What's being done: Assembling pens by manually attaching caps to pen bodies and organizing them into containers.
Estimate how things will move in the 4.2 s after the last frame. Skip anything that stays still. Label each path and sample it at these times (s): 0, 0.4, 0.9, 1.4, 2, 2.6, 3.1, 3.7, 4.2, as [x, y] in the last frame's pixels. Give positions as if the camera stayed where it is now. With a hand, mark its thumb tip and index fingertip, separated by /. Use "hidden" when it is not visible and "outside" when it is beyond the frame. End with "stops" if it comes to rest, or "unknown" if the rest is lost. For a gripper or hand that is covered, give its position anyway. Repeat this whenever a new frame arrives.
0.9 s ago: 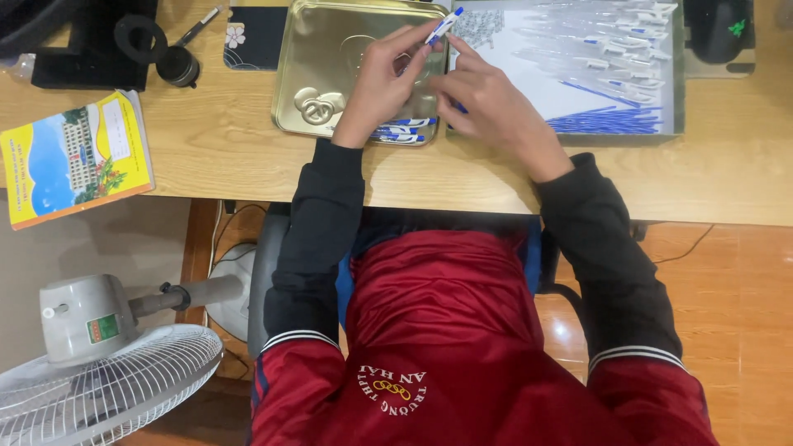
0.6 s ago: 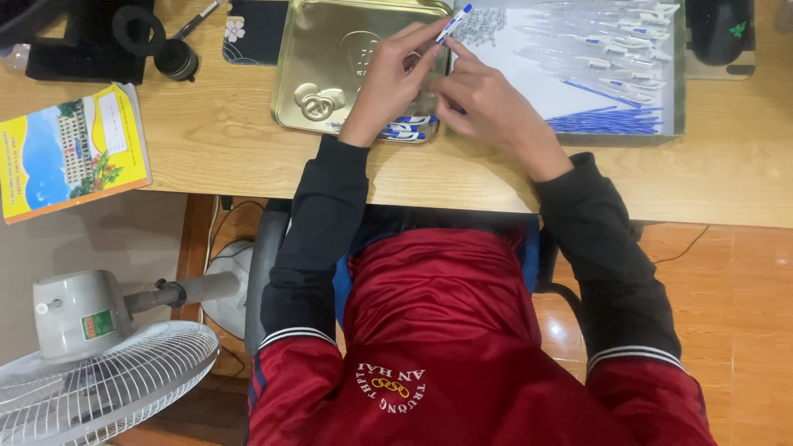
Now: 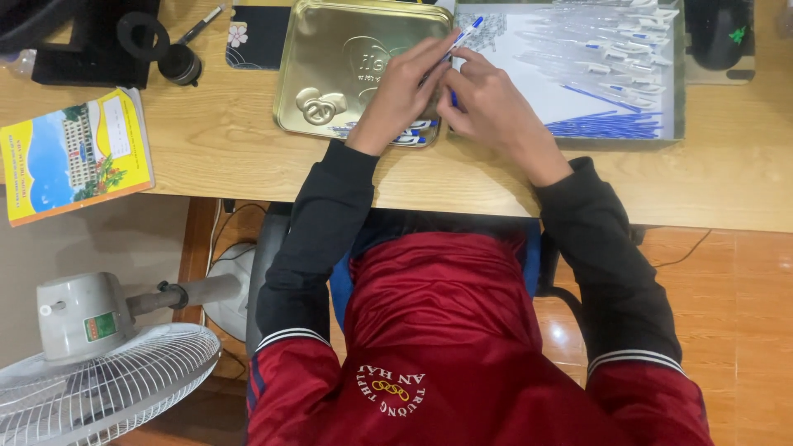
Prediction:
white and clear pen barrel: [465, 36] [456, 52] [456, 56] [447, 55] [426, 39] hidden hidden hidden hidden
blue pen plunger cap: [477, 22] [476, 37] [475, 55] [479, 48] [474, 90] hidden hidden hidden hidden
thin blue ink refill: hidden hidden hidden hidden hidden hidden [493, 60] [513, 43] [519, 40]
left hand: [449, 64]/[463, 28] [432, 60]/[455, 44] [433, 64]/[455, 50] [438, 62]/[450, 56] [429, 47]/[429, 38] [431, 65]/[460, 57] [411, 56]/[452, 36] [414, 36]/[456, 7] [400, 38]/outside
right hand: [446, 86]/[451, 98] [472, 46]/[471, 29] [479, 56]/[477, 50] [494, 45]/[493, 44] [485, 90]/[486, 86] [467, 87]/[460, 61] [507, 67]/[504, 63] [540, 51]/[536, 55] [546, 52]/[541, 55]

